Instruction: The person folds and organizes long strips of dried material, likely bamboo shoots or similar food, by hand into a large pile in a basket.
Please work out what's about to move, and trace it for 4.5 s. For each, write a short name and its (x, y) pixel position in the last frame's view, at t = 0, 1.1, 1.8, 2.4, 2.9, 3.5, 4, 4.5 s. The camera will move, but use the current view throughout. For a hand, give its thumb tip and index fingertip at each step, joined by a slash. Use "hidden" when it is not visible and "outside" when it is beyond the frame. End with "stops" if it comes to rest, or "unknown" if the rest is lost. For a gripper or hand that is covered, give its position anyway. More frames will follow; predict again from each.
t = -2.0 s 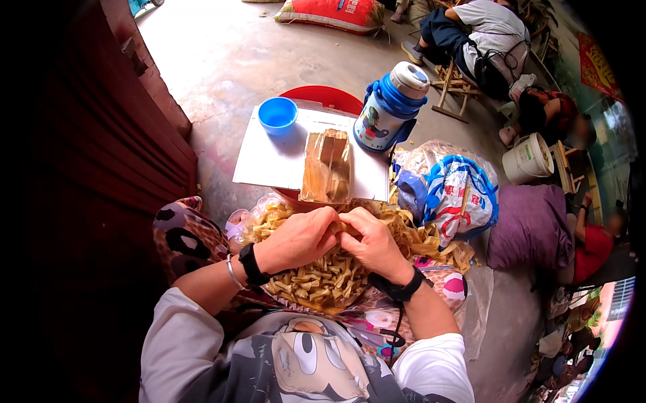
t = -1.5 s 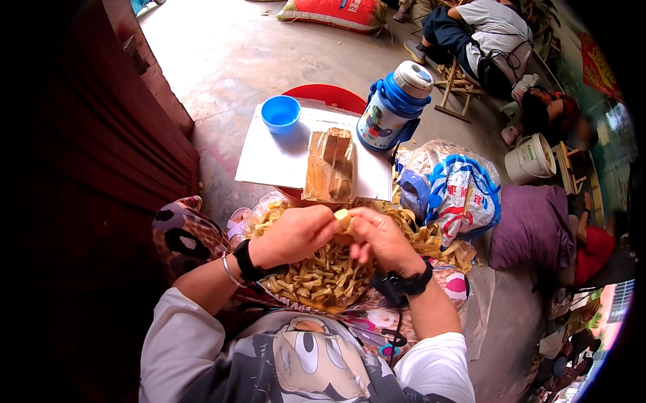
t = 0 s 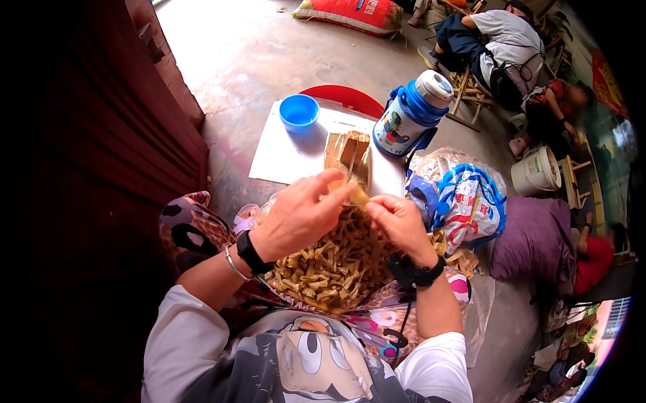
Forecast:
pale yellow dried food strip: (356, 194) (367, 219) (356, 225) (356, 228) (361, 232) (357, 224) (364, 230) (360, 231)
left hand: (333, 207)/(341, 195) (351, 227)/(358, 214) (341, 227)/(347, 214) (350, 226)/(350, 236) (349, 240)/(356, 228) (346, 228)/(344, 222) (349, 236)/(337, 239) (346, 231)/(342, 231)
right hand: (371, 206)/(367, 206) (376, 219)/(365, 216) (366, 231)/(356, 227) (361, 233)/(352, 220) (369, 220)/(359, 217) (363, 233)/(347, 222) (377, 205)/(377, 210) (363, 215)/(366, 214)

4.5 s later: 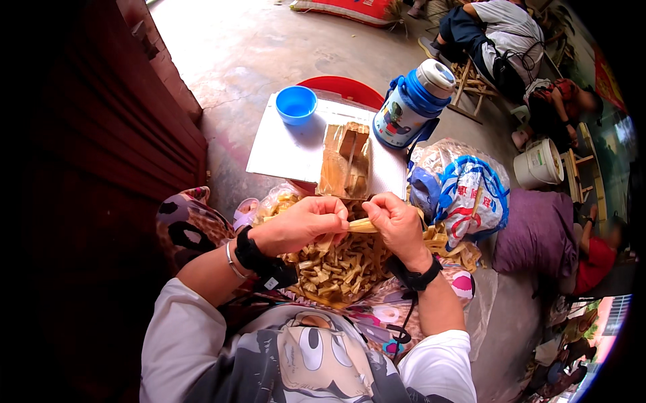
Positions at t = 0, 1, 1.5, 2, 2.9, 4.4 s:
pale yellow dried food strip: (361, 226) (352, 211) (369, 210) (357, 220) (359, 213) (360, 238)
left hand: (346, 227)/(342, 226) (329, 200)/(341, 187) (350, 214)/(360, 207) (350, 224)/(355, 212) (352, 225)/(353, 209) (348, 247)/(353, 236)
right hand: (364, 209)/(367, 209) (366, 230)/(361, 234) (366, 219)/(359, 211) (362, 221)/(357, 210) (365, 215)/(351, 197) (353, 245)/(358, 235)

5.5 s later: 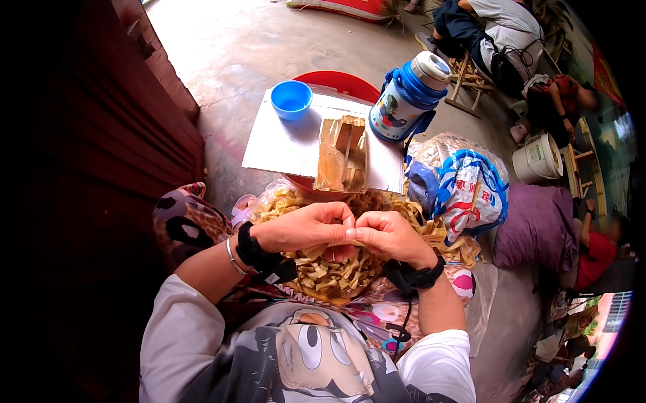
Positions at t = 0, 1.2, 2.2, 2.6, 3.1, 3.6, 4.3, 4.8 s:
pale yellow dried food strip: (351, 236) (355, 212) (371, 202) (362, 233) (341, 212) (360, 214) (371, 215) (350, 243)
left hand: (352, 226)/(348, 231) (331, 204)/(346, 193) (357, 217)/(364, 201) (352, 229)/(358, 222) (341, 219)/(340, 205) (348, 223)/(353, 202) (352, 218)/(341, 223) (354, 225)/(356, 226)
right hand: (358, 230)/(357, 237) (359, 216)/(355, 226) (375, 207)/(363, 196) (362, 213)/(355, 206) (354, 217)/(347, 207) (373, 212)/(351, 200) (388, 208)/(382, 215) (366, 214)/(361, 221)

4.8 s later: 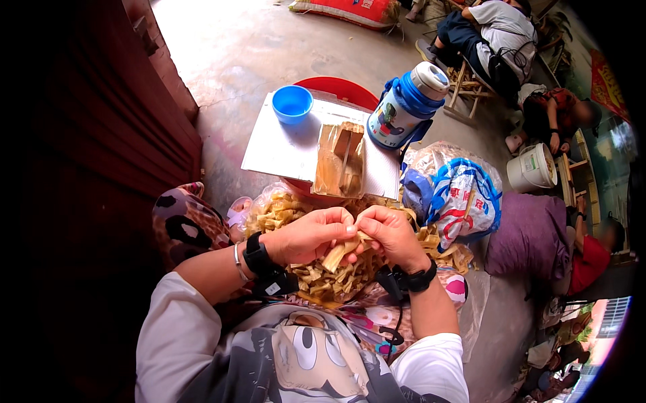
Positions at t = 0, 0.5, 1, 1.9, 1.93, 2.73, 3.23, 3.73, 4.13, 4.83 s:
pale yellow dried food strip: (346, 247) (356, 225) (351, 227) (348, 222) (348, 223) (337, 177) (358, 214) (360, 208) (359, 218) (354, 213)
left hand: (350, 230)/(352, 230) (348, 227)/(358, 228) (343, 218)/(349, 219) (332, 229)/(336, 216) (329, 229)/(335, 216) (313, 183)/(323, 172) (336, 217)/(349, 202) (338, 242)/(337, 243) (347, 228)/(352, 217) (340, 217)/(337, 208)
right hand: (362, 219)/(357, 225) (371, 222)/(367, 218) (370, 228)/(362, 229) (363, 222)/(359, 224) (363, 223)/(358, 225) (375, 191)/(376, 186) (360, 223)/(353, 222) (372, 219)/(360, 202) (364, 216)/(356, 208) (357, 223)/(347, 211)

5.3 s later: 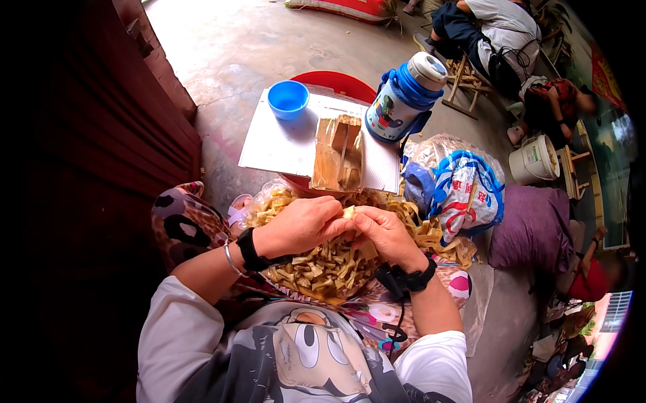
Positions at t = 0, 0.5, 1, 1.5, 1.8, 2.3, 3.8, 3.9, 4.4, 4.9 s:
pale yellow dried food strip: (349, 214) (352, 222) (357, 221) (379, 215) (356, 221) (350, 205) (362, 217) (362, 217) (361, 211) (354, 212)
left hand: (344, 226)/(335, 218) (339, 210)/(340, 215) (340, 218)/(350, 209) (338, 215)/(346, 199) (329, 214)/(348, 201) (348, 223)/(345, 231) (343, 219)/(349, 208) (343, 219)/(348, 209) (347, 214)/(346, 205) (347, 216)/(342, 208)
right hand: (356, 215)/(342, 214) (368, 210)/(366, 210) (378, 213)/(364, 214) (391, 217)/(377, 219) (359, 231)/(351, 235) (360, 219)/(350, 198) (353, 221)/(354, 206) (356, 221)/(355, 205) (363, 222)/(353, 206) (360, 216)/(356, 196)

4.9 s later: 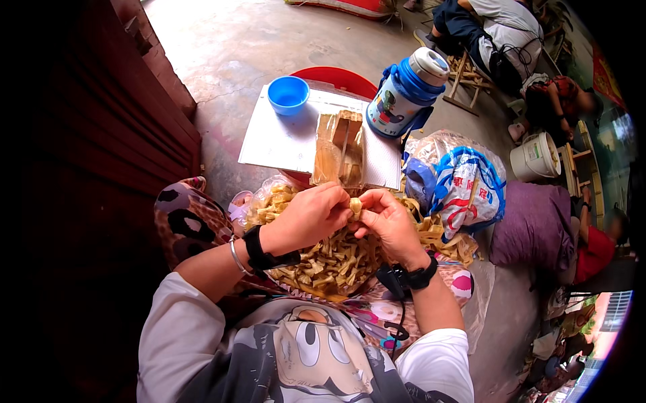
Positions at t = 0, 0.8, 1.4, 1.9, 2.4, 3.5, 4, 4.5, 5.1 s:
pale yellow dried food strip: (355, 208) (354, 221) (359, 212) (350, 219) (356, 237) (352, 216) (354, 217) (356, 217) (350, 212)
left hand: (348, 212)/(343, 204) (344, 215)/(341, 215) (348, 206)/(333, 225) (331, 204)/(316, 230) (325, 234)/(331, 225) (320, 223)/(322, 211) (346, 239)/(353, 225) (328, 226)/(336, 209) (335, 219)/(333, 206)
right hand: (361, 212)/(357, 192) (354, 227)/(350, 207) (377, 215)/(372, 212) (382, 222)/(378, 221) (363, 216)/(345, 232) (365, 224)/(358, 238) (357, 234)/(364, 254) (374, 231)/(366, 231) (361, 218)/(363, 211)

